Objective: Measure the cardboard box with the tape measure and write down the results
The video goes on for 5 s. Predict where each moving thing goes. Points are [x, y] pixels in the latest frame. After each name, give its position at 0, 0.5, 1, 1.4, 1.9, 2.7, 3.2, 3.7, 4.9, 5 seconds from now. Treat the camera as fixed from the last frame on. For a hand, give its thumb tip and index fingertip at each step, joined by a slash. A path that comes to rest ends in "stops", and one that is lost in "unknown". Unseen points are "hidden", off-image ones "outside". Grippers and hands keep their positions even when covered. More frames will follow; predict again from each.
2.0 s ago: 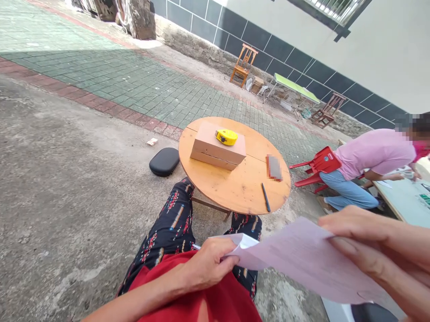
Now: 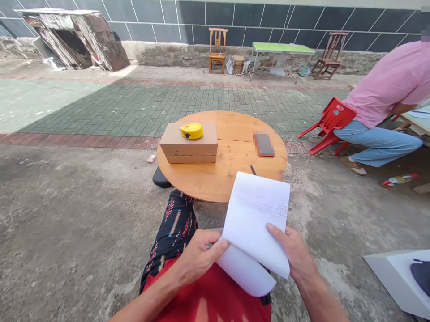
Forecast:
white paper sheets: [255, 225] [255, 241] [243, 237] [239, 276] [233, 266] [234, 246] [212, 241] [243, 216] [244, 219] [243, 219]
left hand: [229, 241]/[227, 259] [239, 251]/[219, 264] [234, 266]/[220, 274] [233, 276]/[235, 289] [225, 258]/[228, 262] [217, 233]/[220, 237] [237, 188]/[245, 197] [219, 199]/[239, 207] [230, 198]/[237, 207] [230, 200]/[237, 206]
right hand: [265, 223]/[259, 224] [262, 277]/[247, 268] [247, 263]/[240, 251] [245, 276]/[237, 273] [234, 260]/[234, 268] [252, 249]/[247, 255] [248, 210]/[251, 186] [266, 196]/[262, 194] [262, 210]/[260, 211] [266, 208]/[260, 211]

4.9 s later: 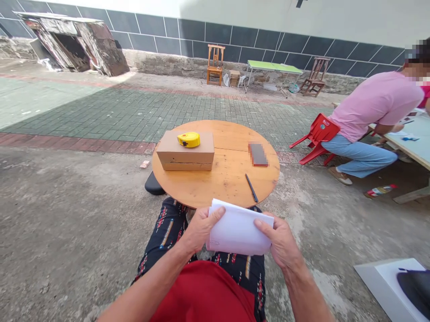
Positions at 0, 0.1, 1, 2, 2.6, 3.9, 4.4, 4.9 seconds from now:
white paper sheets: [239, 229] [238, 229] [225, 200] [237, 195] [241, 190] stops
black pen: [251, 188] [251, 188] [251, 188] [257, 176] [254, 168] [271, 181] [251, 165] [249, 162]
left hand: [226, 207]/[232, 217] [226, 209]/[232, 216] [215, 184]/[216, 183] [225, 179]/[224, 171] [235, 214]/[236, 196] [236, 200]/[240, 184] [236, 210]/[238, 195] [236, 179]/[236, 167]
right hand: [256, 220]/[254, 220] [260, 218]/[254, 221] [257, 178]/[253, 178] [258, 186]/[254, 187] [256, 178]/[253, 182] [269, 185]/[266, 188] [254, 176]/[252, 177] [251, 170]/[249, 169]

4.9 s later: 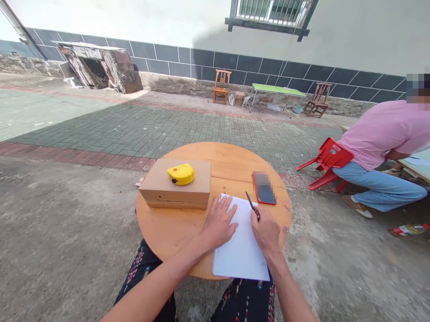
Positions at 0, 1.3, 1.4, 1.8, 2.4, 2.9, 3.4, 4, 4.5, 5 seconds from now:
black pen: [253, 206] [250, 212] [250, 212] [253, 217] stops
yellow tape measure: [181, 174] [181, 174] [181, 174] [181, 174] [181, 174] [181, 174] [178, 171] [200, 242] stops
brown cardboard box: [176, 185] [176, 185] [176, 185] [176, 185] [176, 185] [176, 185] [176, 185] [177, 186] [178, 186] [185, 195]
left hand: [236, 226]/[237, 208] [231, 261]/[234, 240] [231, 261]/[234, 240] [233, 262]/[235, 239] [238, 259]/[237, 238] [231, 266]/[231, 241] [149, 269]/[155, 251] [139, 189]/[143, 182] [148, 200]/[146, 178] [155, 212]/[152, 194]
right hand: [255, 212]/[253, 209] [256, 218]/[253, 214] [257, 217]/[255, 212] [225, 211]/[223, 199] [229, 209]/[226, 198] [230, 202]/[230, 192] [174, 175]/[184, 162] [199, 253]/[203, 230] [200, 194]/[204, 184] [212, 212]/[216, 201]

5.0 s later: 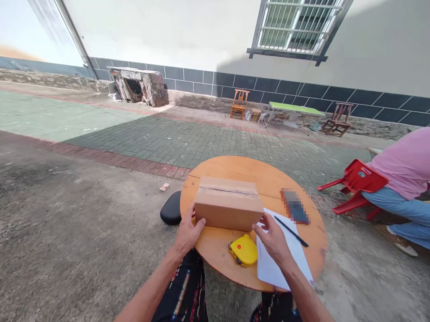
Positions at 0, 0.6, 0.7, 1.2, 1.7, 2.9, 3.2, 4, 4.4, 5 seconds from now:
yellow tape measure: [244, 250] [246, 254] [254, 262] [268, 267] [269, 304] [311, 199] [304, 198] [322, 248] [352, 217] [314, 199]
brown cardboard box: [228, 204] [224, 203] [224, 205] [241, 206] stops
left hand: [204, 216]/[198, 200] [197, 223]/[182, 205] [206, 216]/[196, 197] [230, 267]/[229, 246] [242, 284]/[234, 284] [210, 181]/[205, 186] [211, 176]/[212, 177] [287, 239]/[273, 242] [214, 178]/[207, 183] [213, 181]/[208, 183]
right hand: [255, 224]/[255, 213] [243, 267]/[250, 241] [250, 274]/[256, 244] [259, 284]/[263, 244] outside/[262, 284] [305, 196]/[305, 191] [304, 199]/[299, 193] [324, 258]/[309, 230] [343, 217]/[337, 206] [311, 201]/[308, 194]

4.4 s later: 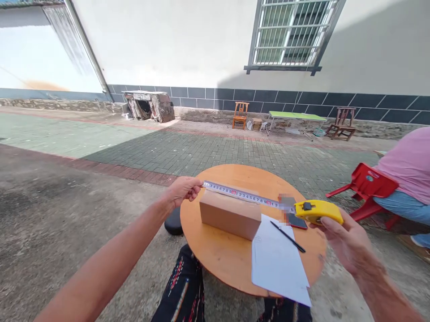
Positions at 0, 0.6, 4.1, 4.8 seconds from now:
yellow tape measure: [318, 212] [296, 201] [240, 288] hidden
left hand: [204, 184]/[199, 188] [207, 188]/[203, 189] [233, 215]/[237, 219] [239, 203]/[242, 198]
right hand: [320, 215]/[317, 205] [295, 202]/[294, 197] unknown

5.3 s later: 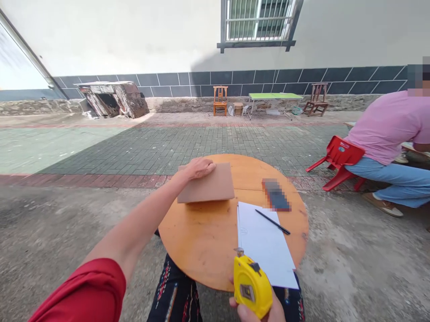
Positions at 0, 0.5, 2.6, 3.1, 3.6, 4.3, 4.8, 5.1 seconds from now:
yellow tape measure: hidden [244, 273] [196, 286] [203, 260] [198, 269] [213, 262] [201, 203] [201, 201]
brown cardboard box: [206, 183] [202, 211] stops
left hand: [215, 169]/[210, 168] [214, 184]/[210, 190] [204, 182]/[196, 189] [210, 180]/[204, 184] [209, 182]/[202, 187] [199, 203]/[200, 211] [174, 266]/[182, 267] [175, 269]/[182, 266]

